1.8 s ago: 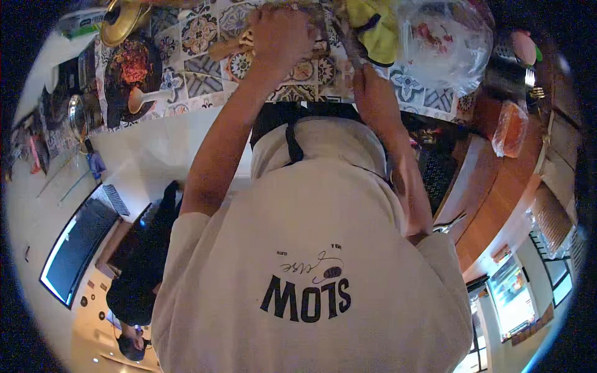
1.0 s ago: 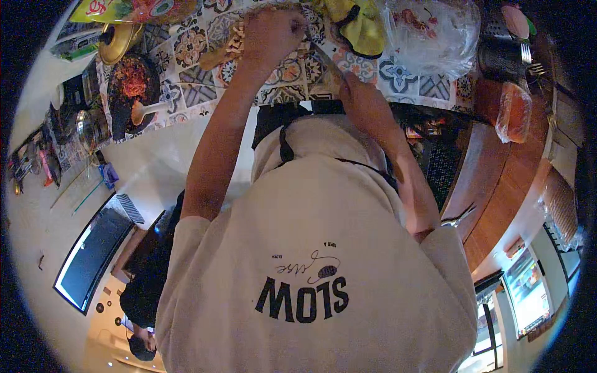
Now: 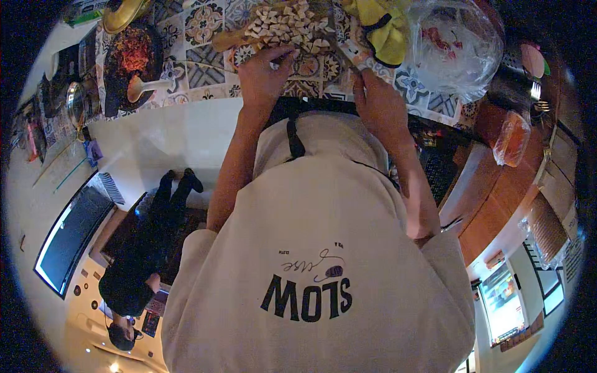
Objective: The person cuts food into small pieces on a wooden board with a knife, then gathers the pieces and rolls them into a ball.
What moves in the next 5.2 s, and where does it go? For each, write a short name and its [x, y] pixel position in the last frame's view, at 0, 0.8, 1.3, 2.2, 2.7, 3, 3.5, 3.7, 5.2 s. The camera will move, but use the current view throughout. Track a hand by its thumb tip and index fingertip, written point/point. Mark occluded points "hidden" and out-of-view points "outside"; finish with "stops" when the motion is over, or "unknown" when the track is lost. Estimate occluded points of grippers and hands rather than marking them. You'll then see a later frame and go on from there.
kitchen knife: [345, 58] [321, 66] [319, 65] [336, 62] [333, 79] [336, 77] [331, 48] [346, 38] [340, 30]
pile of pale diced food: [285, 26] [285, 26] [285, 26] [285, 26] [307, 26] [309, 24] [304, 17] stops
left hand: [294, 57]/[289, 49] [294, 54]/[284, 53] [293, 54]/[285, 52] [289, 48]/[282, 42] [298, 23]/[297, 16] [295, 21]/[293, 15] [272, 28]/[272, 21] [258, 20]/[251, 6] [310, 11]/outside
right hand: [358, 82]/[365, 81] [340, 91]/[348, 91] [340, 92]/[346, 90] [353, 87]/[360, 85] [345, 98]/[351, 96] [350, 96]/[355, 93] [351, 73]/[357, 71] [356, 59]/[362, 61] [351, 55]/[359, 58]

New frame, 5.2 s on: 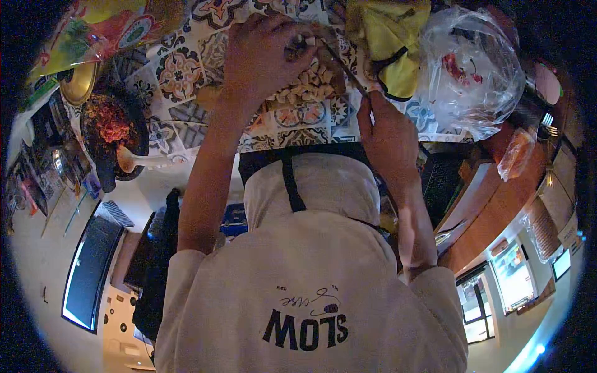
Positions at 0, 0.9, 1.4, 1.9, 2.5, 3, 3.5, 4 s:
kitchen knife: [347, 71] [359, 83] [350, 77] [354, 82] [346, 84] [341, 73] [359, 88] [350, 80]
left hand: [310, 49]/[305, 32] [306, 49]/[302, 35] [293, 49]/[300, 35] [312, 59]/[310, 47] [307, 59]/[303, 51] [303, 58]/[303, 49] [299, 44]/[299, 30] [280, 17]/[283, 6]
right hand: [364, 105]/[372, 105] [376, 112]/[382, 108] [367, 104]/[375, 106] [370, 112]/[377, 108] [362, 112]/[369, 114] [362, 106]/[368, 101] [374, 114]/[382, 112] [368, 106]/[375, 106]

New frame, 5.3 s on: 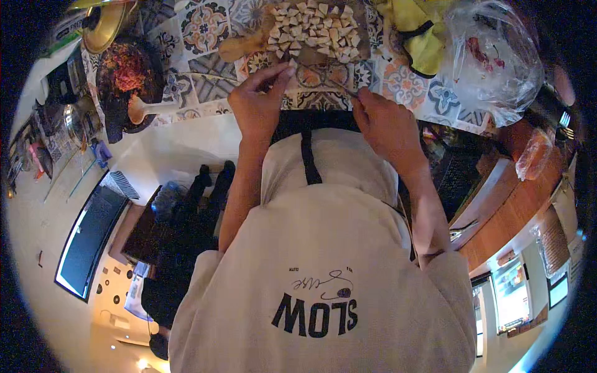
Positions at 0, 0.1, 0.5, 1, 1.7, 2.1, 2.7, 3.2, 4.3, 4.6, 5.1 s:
kitchen knife: [336, 83] [332, 84] [334, 84] [334, 82] [331, 74] [351, 76] [344, 72] [346, 79] [333, 60] [374, 42] [370, 42]
left hand: [290, 72]/[282, 65] [288, 72]/[281, 65] [291, 68]/[285, 61] [294, 69]/[287, 62] [296, 65]/[287, 60] [292, 66]/[284, 61] [269, 51]/[264, 38] [286, 41]/[276, 25] [285, 41]/[271, 22] [263, 30]/[254, 13] [291, 23]/outside
right hand: [356, 104]/[366, 104] [353, 105]/[363, 107] [354, 104]/[365, 107] [356, 103]/[365, 104] [352, 97]/[356, 90] [371, 103]/[379, 102] [361, 93]/[371, 95] [363, 101]/[374, 102] [355, 86]/[365, 87] [390, 72]/[396, 77] [376, 68]/[384, 71]

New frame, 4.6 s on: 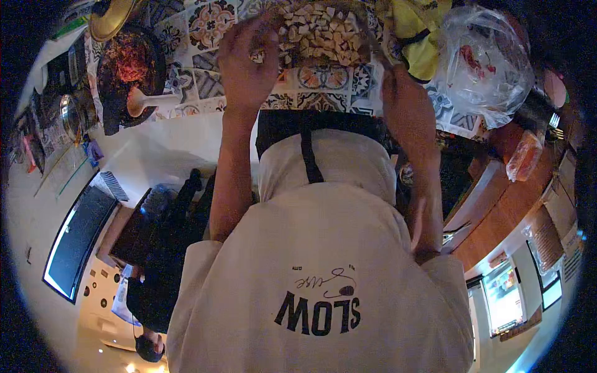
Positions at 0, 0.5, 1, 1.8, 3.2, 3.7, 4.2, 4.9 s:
kitchen knife: [375, 47] [371, 47] [374, 42] [374, 46] [356, 36] [365, 36] [365, 36] [365, 31]
left hand: [271, 29]/[265, 12] [299, 24]/outside outside outside outside outside outside outside
right hand: [388, 75]/[393, 80] [375, 71]/[383, 74] [376, 63]/[383, 64] [382, 75]/[384, 64] [364, 70]/[374, 64] [367, 72]/[374, 65] [367, 69]/[373, 64] [366, 67]/[374, 55]

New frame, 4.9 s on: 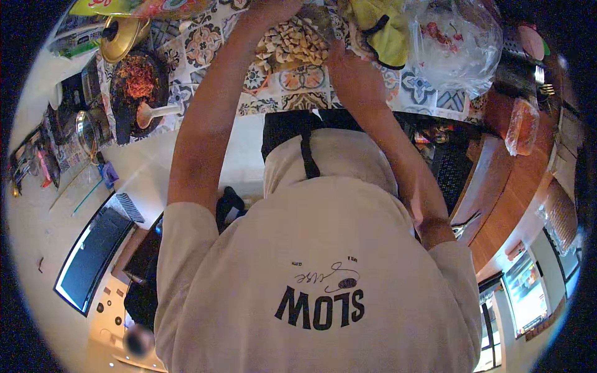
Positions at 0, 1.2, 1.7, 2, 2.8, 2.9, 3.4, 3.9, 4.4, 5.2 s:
kitchen knife: [328, 30] [311, 39] [310, 42] [327, 30] [307, 39] [326, 33] [318, 48] [315, 47] [312, 51] [313, 54]
left hand: outside outside outside outside outside outside outside outside outside [279, 3]/outside
right hand: [335, 62]/[341, 49] [332, 65]/[334, 55] [329, 65]/[331, 55] [329, 63]/[335, 56] [315, 71]/[325, 54] [316, 69]/[327, 50] [331, 70]/[349, 66] [328, 70]/[342, 60] [333, 73]/[336, 57] [337, 75]/[336, 60]

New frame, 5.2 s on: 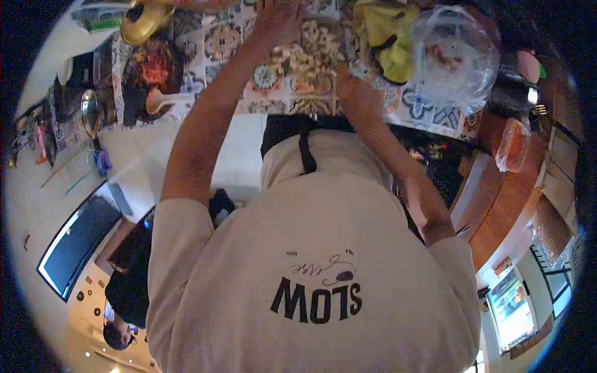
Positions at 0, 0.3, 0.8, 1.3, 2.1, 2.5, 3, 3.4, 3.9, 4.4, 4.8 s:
left hand: [299, 12]/outside [301, 0]/outside [295, 14]/outside [286, 5]/outside [281, 5]/outside [292, 11]/outside outside [294, 7]/outside [288, 4]/outside [288, 8]/outside [284, 13]/outside
right hand: [345, 85]/[345, 72] [342, 81]/[350, 75] [340, 88]/[341, 76] [335, 78]/[343, 75] [337, 83]/[341, 74] [331, 83]/[334, 70] [325, 70]/[343, 71] [318, 76]/[332, 73] stops

